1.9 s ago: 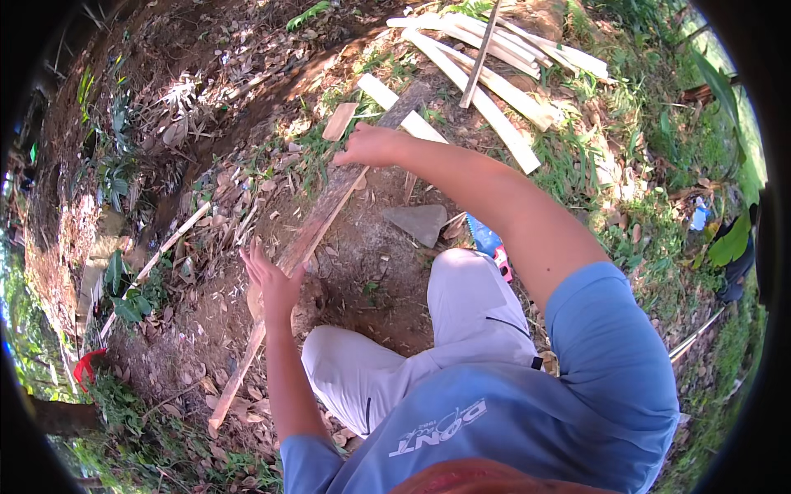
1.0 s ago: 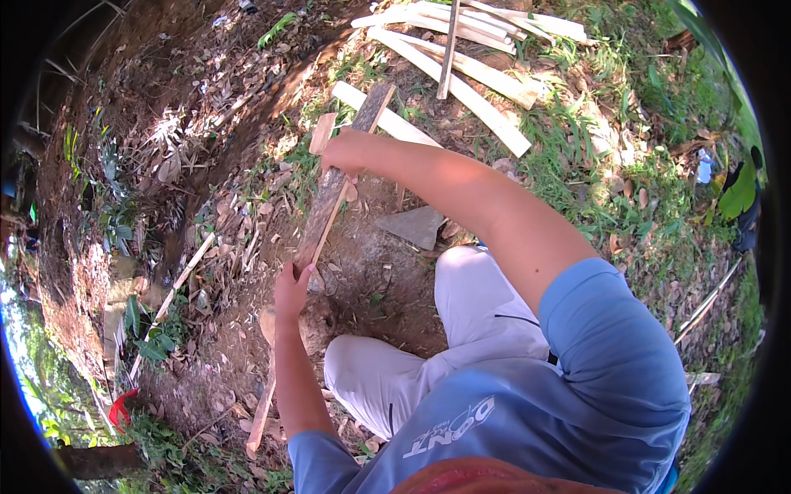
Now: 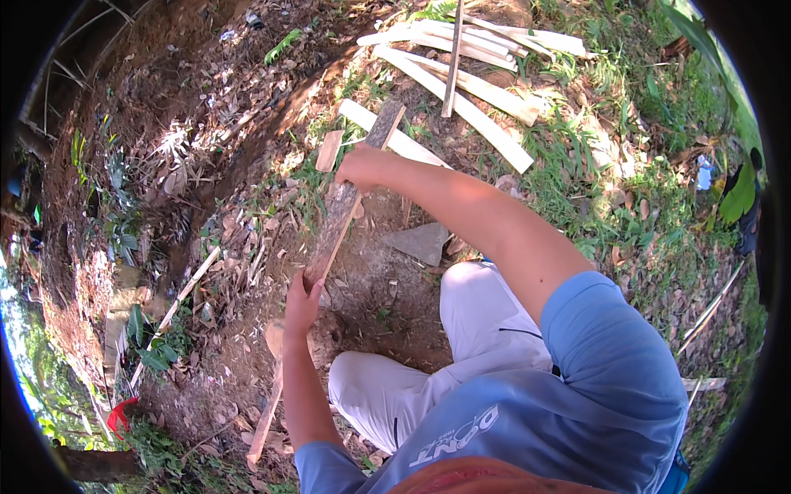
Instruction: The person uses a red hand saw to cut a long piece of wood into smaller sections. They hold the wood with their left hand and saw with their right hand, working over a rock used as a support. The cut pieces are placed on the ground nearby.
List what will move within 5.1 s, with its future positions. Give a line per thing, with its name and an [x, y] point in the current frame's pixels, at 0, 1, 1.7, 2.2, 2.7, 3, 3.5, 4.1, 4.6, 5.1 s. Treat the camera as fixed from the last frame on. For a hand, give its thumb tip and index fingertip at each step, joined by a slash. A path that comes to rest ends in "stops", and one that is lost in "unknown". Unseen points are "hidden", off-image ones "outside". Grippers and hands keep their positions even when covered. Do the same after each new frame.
long bark-covered wooden plank: [316, 266] [323, 295] [319, 270] [359, 200] [372, 200] [369, 201] [369, 204] [371, 205] [347, 255] [337, 275]
hand saw with red handle: hidden [460, 224] [493, 221] [481, 229] [493, 241] [499, 243] [497, 241] [491, 235] [488, 237] [419, 322]
shorter bark-covered wood strip: [351, 183] [374, 217] [375, 165] [406, 109] [410, 124] [406, 129] [409, 133] [409, 138] [407, 152] [401, 165]
left hand: [321, 281]/[303, 271] [340, 293]/[321, 293] [341, 262]/[318, 261] [380, 197]/[355, 197] [383, 205]/[358, 203] [381, 206]/[360, 207] [384, 208]/[361, 212] [386, 207]/[362, 213] [393, 205]/[374, 210] [398, 200]/[378, 205]
right hand: [368, 194]/[347, 187] [455, 223]/[443, 199] [521, 274]/[528, 278] [519, 273]/[524, 270] [537, 272]/[540, 269] [533, 270]/[540, 263] [527, 264]/[536, 257] [522, 261]/[528, 248] [533, 274]/[528, 245] [478, 356]/[455, 345]

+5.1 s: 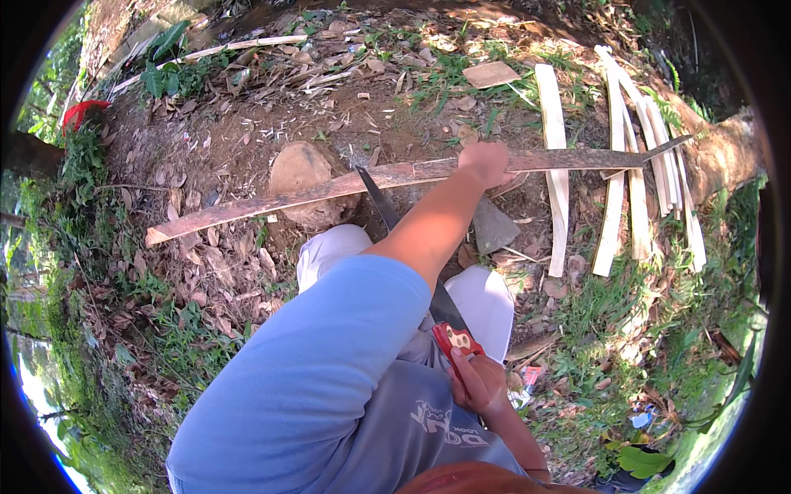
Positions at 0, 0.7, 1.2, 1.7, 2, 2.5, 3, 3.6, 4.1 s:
long bark-covered wooden plank: [408, 173] [384, 178] [388, 177] [388, 181] [378, 183] [387, 177] [386, 179] [391, 173] [396, 160]
hand saw with red handle: [433, 287] [402, 165] [406, 168] [416, 202] [418, 203] [437, 255] [432, 249] [432, 237] [442, 242]
shorter bark-covered wood strip: [544, 161] [535, 163] [535, 163] [536, 175] [539, 173] [544, 165] [315, 46] [241, 83] [241, 83]
left hand: [513, 179]/[493, 161] [504, 178]/[492, 163] [500, 176]/[493, 163] [503, 187]/[496, 173] [497, 181]/[496, 177] [519, 180]/[502, 168] [290, 74]/[276, 43] [393, 182]/[391, 163] [385, 174]/[382, 156]
right hand: [454, 367]/[454, 346] [407, 246]/[402, 236] [402, 262]/[398, 252] [409, 272]/[407, 260] [437, 323]/[448, 292] [448, 332]/[461, 299] [444, 333]/[455, 300] [449, 314]/[459, 282] [444, 299]/[456, 268]

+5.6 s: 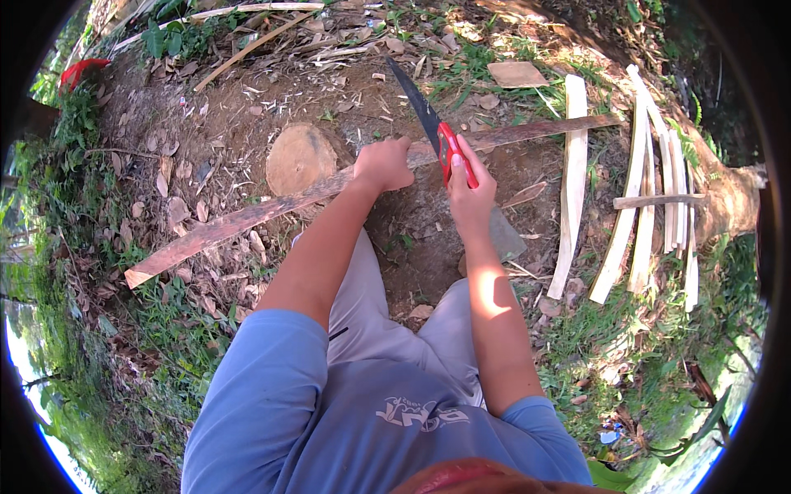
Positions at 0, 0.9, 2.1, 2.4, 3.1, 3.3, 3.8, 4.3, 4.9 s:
long bark-covered wooden plank: [389, 163] [398, 161] [383, 164] [398, 159] [416, 154] [412, 157] [407, 156] [398, 160] [374, 166]
hand saw with red handle: [430, 121] [431, 143] [428, 130] [429, 134] [464, 240] [451, 186] [428, 126] [475, 249] [430, 144]
right hand: [455, 159]/[457, 142] [453, 202]/[457, 177] [453, 171]/[456, 151] [451, 184]/[456, 161] [474, 312]/[482, 284] [462, 242]/[470, 216] [448, 159]/[452, 142] [503, 328]/[509, 296] [460, 188]/[462, 168]

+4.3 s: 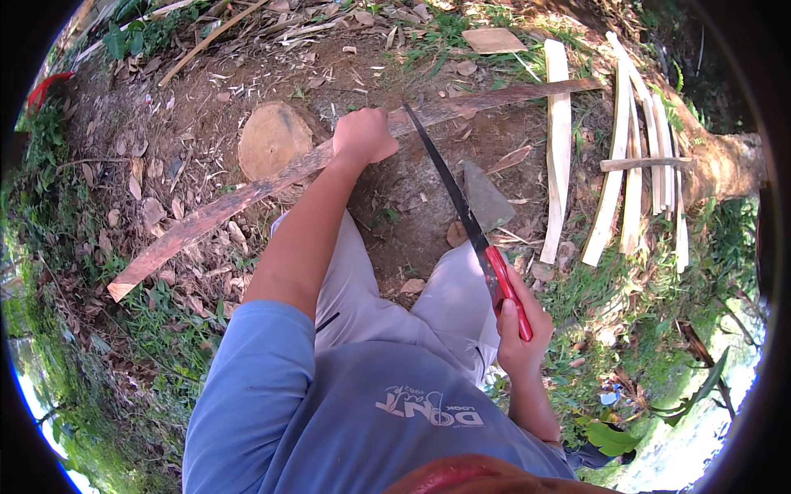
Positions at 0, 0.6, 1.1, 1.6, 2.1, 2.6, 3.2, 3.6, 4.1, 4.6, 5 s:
long bark-covered wooden plank: [377, 130] [356, 138] [358, 140] [363, 136] [364, 135] [362, 136] [365, 133] [367, 126] [386, 123] [387, 123] [382, 129]
hand saw with red handle: [467, 216] [410, 111] [429, 142] [461, 201] [465, 221] [404, 94] [467, 220] [481, 200] [471, 245] [468, 256] [456, 247]
right hand: [503, 297]/[507, 264] [445, 155]/[446, 134] [469, 204]/[469, 180] [492, 274]/[495, 249] [497, 297]/[501, 269] [432, 140]/[435, 117] [506, 308]/[512, 280] [526, 276]/[526, 252] [487, 317]/[496, 287] [476, 319]/[489, 288] [475, 322]/[487, 293]

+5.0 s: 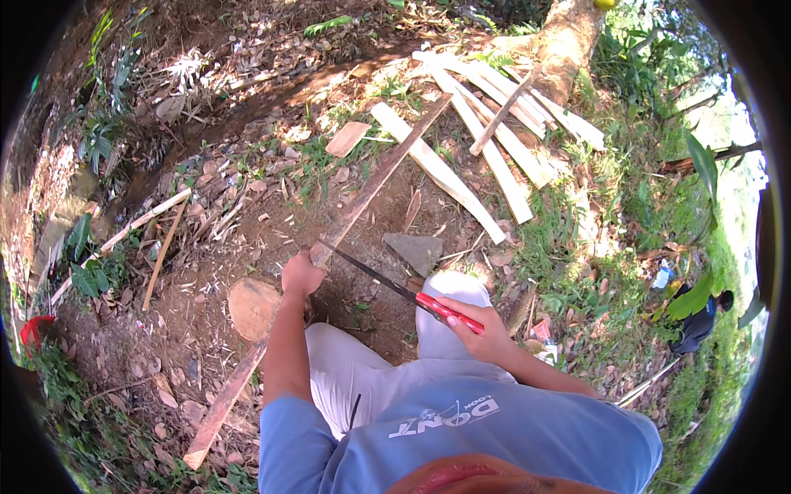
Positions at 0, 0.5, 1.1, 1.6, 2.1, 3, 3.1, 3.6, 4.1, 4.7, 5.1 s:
long bark-covered wooden plank: [316, 257] [322, 252] [313, 262] [296, 258] [297, 250] [309, 254] [306, 254] [311, 249] [333, 265] [331, 289] [341, 298]
hand saw with red handle: [398, 288] [386, 301] [367, 279] [354, 241] [349, 235] [348, 249] [344, 247] [345, 252] [368, 279] [372, 301] [375, 311]
left hand: [321, 269]/[311, 259] [321, 265]/[313, 248] [315, 276]/[304, 264] [307, 281]/[295, 273] [300, 273]/[291, 259] [310, 273]/[301, 257] [310, 269]/[298, 252] [311, 266]/[304, 258] [327, 284]/[321, 273] [327, 301]/[321, 289] [331, 312]/[328, 296]
right hand: [451, 321]/[441, 298] [431, 342]/[423, 315] [400, 322]/[394, 292] [351, 278]/[353, 253] [350, 255]/[345, 240] [366, 276]/[363, 253] [365, 275]/[360, 253] [360, 283]/[358, 259] [382, 309]/[383, 286] [385, 335]/[388, 310] [392, 346]/[394, 323]

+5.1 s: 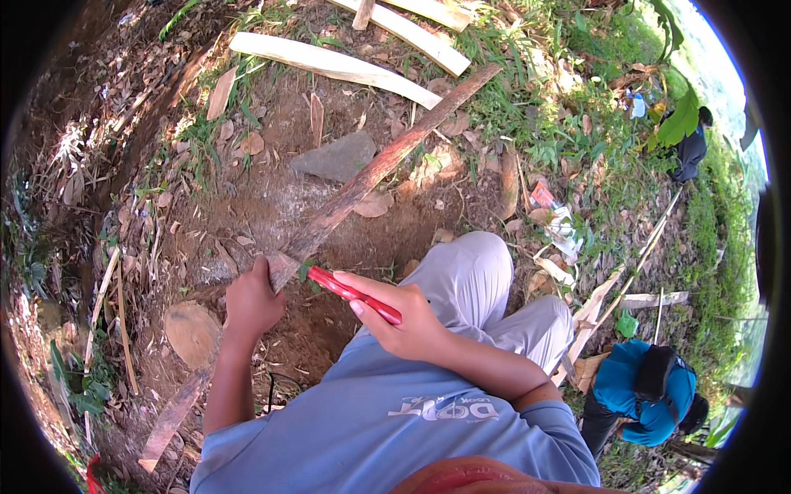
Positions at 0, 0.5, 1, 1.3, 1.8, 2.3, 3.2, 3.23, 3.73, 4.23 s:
long bark-covered wooden plank: [278, 269] [269, 285] [244, 232] [235, 199] [243, 181] [250, 176] [248, 173] [248, 172] [244, 173] [252, 177]
hand saw with red handle: [305, 269] [296, 267] [252, 215] [235, 173] [246, 152] [251, 155] [213, 139] [213, 139] [212, 141] [221, 148]
left hand: [276, 293]/[262, 276] [277, 301]/[255, 275] [251, 253]/[228, 232] [240, 220]/[221, 202] [249, 201]/[229, 192] [258, 195]/[247, 191] [254, 189]/[245, 190] [254, 189]/[245, 190] [255, 191]/[247, 192] [261, 199]/[254, 199]
right hand: [356, 307]/[340, 273] [361, 306]/[343, 273] [301, 256]/[284, 218] [278, 210]/[266, 179] [293, 180]/[285, 155] [309, 191]/[298, 162] [250, 146]/[245, 130] [251, 146]/[246, 130] [255, 154]/[250, 137] [267, 176]/[253, 148]

